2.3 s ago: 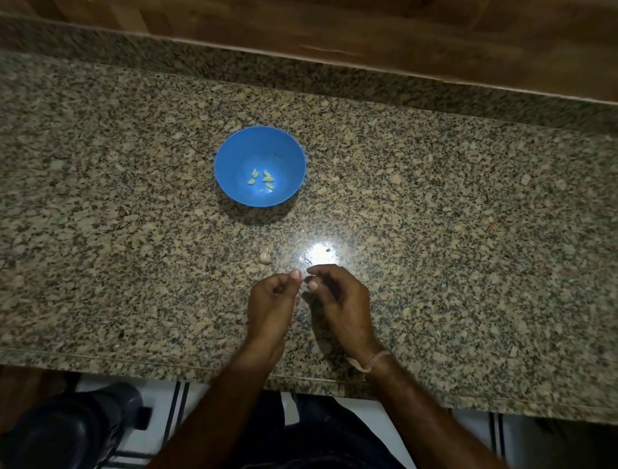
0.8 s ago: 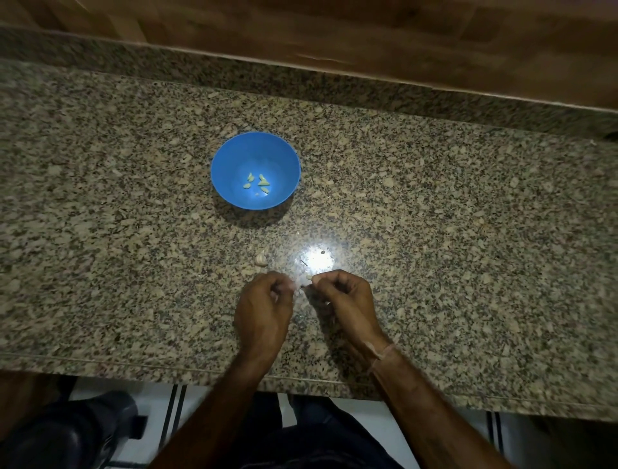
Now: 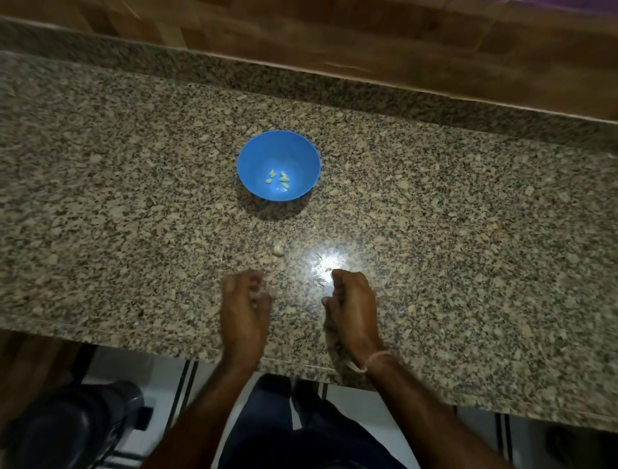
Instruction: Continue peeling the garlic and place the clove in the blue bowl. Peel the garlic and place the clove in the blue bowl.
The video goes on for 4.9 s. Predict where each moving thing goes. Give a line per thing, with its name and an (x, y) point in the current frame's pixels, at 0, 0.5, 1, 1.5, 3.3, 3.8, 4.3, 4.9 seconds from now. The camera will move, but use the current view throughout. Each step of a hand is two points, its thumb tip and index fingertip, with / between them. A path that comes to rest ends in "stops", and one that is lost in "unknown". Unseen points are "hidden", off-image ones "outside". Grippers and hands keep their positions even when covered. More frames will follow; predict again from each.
small peeled garlic clove: (254, 280) (221, 283) stops
papery garlic peels: (327, 270) (322, 270) (288, 276) (285, 288) hidden hidden hidden hidden
left hand: (269, 291)/(263, 274) (316, 279)/(318, 278) (282, 275)/(291, 278) (286, 290)/(291, 292) unknown
right hand: (331, 297)/(332, 275) (344, 293)/(348, 268) (311, 291)/(304, 267) (326, 299)/(318, 297) (47, 460)/(38, 463) unknown

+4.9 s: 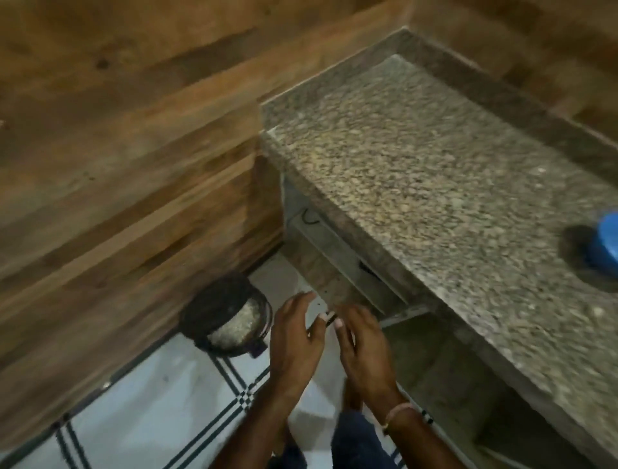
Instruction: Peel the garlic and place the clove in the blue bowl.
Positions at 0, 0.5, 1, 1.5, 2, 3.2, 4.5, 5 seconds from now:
small peeled garlic clove: (529, 304) (529, 304) (529, 304) (570, 280) outside outside stops
unpeeled garlic bulb piece: (596, 310) (596, 310) (596, 310) (596, 310) (596, 310) outside (606, 316) outside
left hand: (321, 316)/(316, 294) (552, 326)/(554, 304) (528, 311)/(534, 299) (566, 274)/(582, 281) outside outside (597, 318)/(604, 309) (590, 353)/(591, 332)
right hand: (336, 319)/(330, 308) (607, 348)/(591, 334) (615, 345)/outside (610, 330)/(616, 316) outside outside outside outside

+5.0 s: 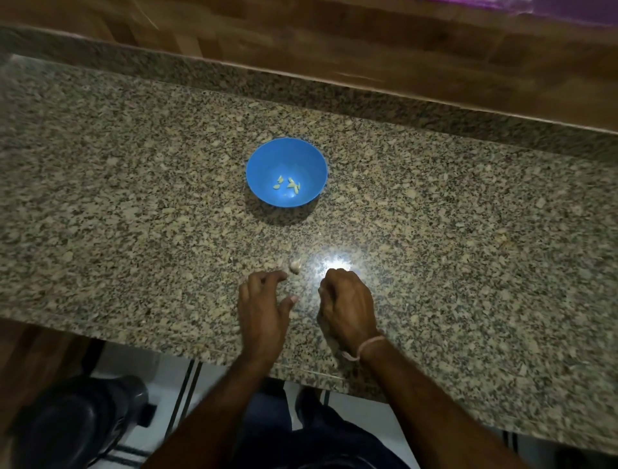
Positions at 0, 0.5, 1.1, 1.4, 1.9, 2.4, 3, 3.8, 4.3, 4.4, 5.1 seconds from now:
small garlic clove with pinkish skin: hidden hidden (315, 288) (313, 286) (314, 291) (315, 295) (319, 290) (330, 294) (328, 303) (328, 302) (310, 292)
left hand: (293, 296)/(285, 277) (296, 288)/(301, 283) (309, 283)/(308, 293) (307, 286)/(308, 296) (305, 286)/(308, 300) (306, 289)/(309, 300) (313, 290)/(319, 304) (326, 294)/(330, 295) (329, 300)/(331, 308) (328, 296)/(328, 304) (306, 288)/(309, 294)
right hand: (328, 289)/(329, 296) (327, 286)/(326, 291) (317, 287)/(317, 303) (319, 283)/(322, 298) (316, 292)/(317, 309) (320, 293)/(322, 312) (327, 287)/(324, 292) (335, 284)/(332, 295) (335, 292)/(331, 300) (334, 293)/(330, 301) (313, 295)/(313, 292)

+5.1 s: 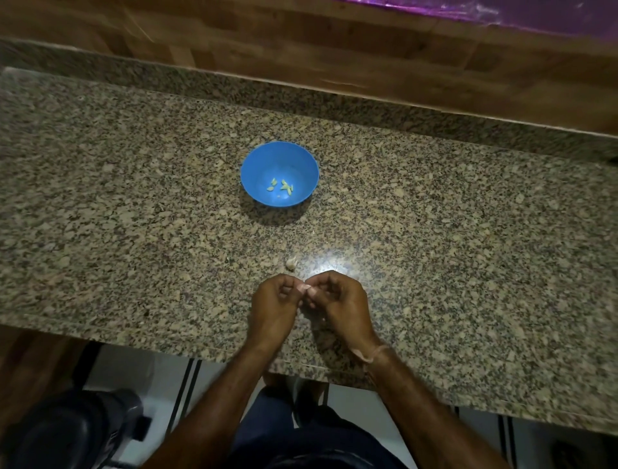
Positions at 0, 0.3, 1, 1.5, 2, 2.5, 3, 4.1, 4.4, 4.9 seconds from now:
small garlic clove with pinkish skin: (306, 287) (303, 284) (295, 276) (311, 268) (304, 275) (301, 274) (299, 278) (301, 273) (300, 269) (306, 275)
left hand: (302, 283)/(305, 289) (297, 284)/(301, 285) (292, 277)/(299, 280) (285, 274)/(286, 288) (299, 274)/(302, 276) (294, 271)/(298, 283) (291, 285)/(294, 291) (296, 272)/(299, 272) (296, 275)/(297, 269) (299, 276)/(296, 266)
right hand: (309, 289)/(309, 287) (306, 287)/(305, 285) (300, 279)/(299, 274) (311, 272)/(312, 270) (307, 277)/(308, 274) (304, 269)/(306, 288) (302, 269)/(310, 289) (300, 275)/(304, 274) (301, 274)/(302, 271) (304, 279)/(303, 274)

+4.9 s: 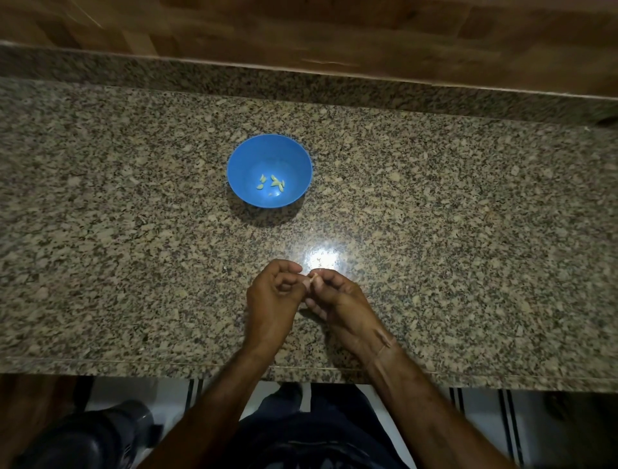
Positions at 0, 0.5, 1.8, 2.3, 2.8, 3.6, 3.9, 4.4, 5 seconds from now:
left hand: (304, 281)/(300, 271) (306, 275)/(308, 272) (303, 274)/(308, 273) (306, 280)/(312, 279) (303, 278)/(306, 277) (299, 276)/(302, 288) (298, 281)/(303, 296) (298, 278)/(301, 293) (301, 274)/(312, 288)
right hand: (309, 283)/(308, 278) (311, 283)/(308, 279) (317, 279)/(313, 278) (314, 281)/(312, 284) (318, 282)/(313, 284) (310, 286)/(312, 306) (312, 288)/(316, 303) (313, 288)/(316, 305) (309, 282)/(305, 289)

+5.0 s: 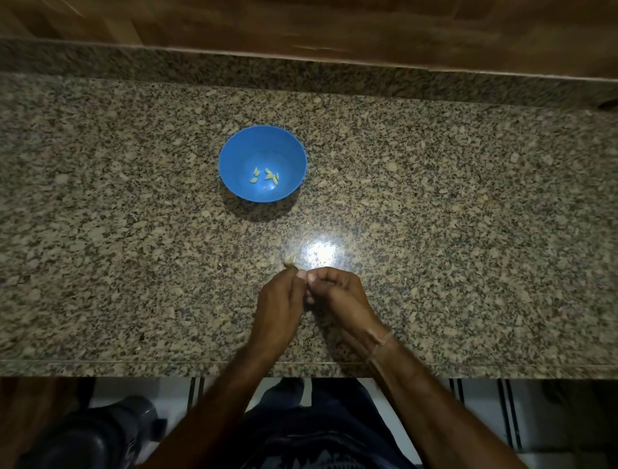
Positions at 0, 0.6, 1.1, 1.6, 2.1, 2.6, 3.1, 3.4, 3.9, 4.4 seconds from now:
left hand: (298, 269)/(309, 283) (294, 273)/(301, 292) (296, 268)/(303, 294) (299, 273)/(300, 292) (300, 263)/(303, 285) (302, 276)/(308, 278) (306, 276)/(310, 274) stops
right hand: (306, 277)/(302, 284) (310, 278)/(306, 283) (308, 282)/(306, 277) (314, 278)/(311, 280) (307, 275)/(309, 272) (314, 277)/(313, 272) (314, 276)/(312, 267) (315, 275)/(309, 264) (315, 275)/(317, 271) (318, 277)/(317, 274)

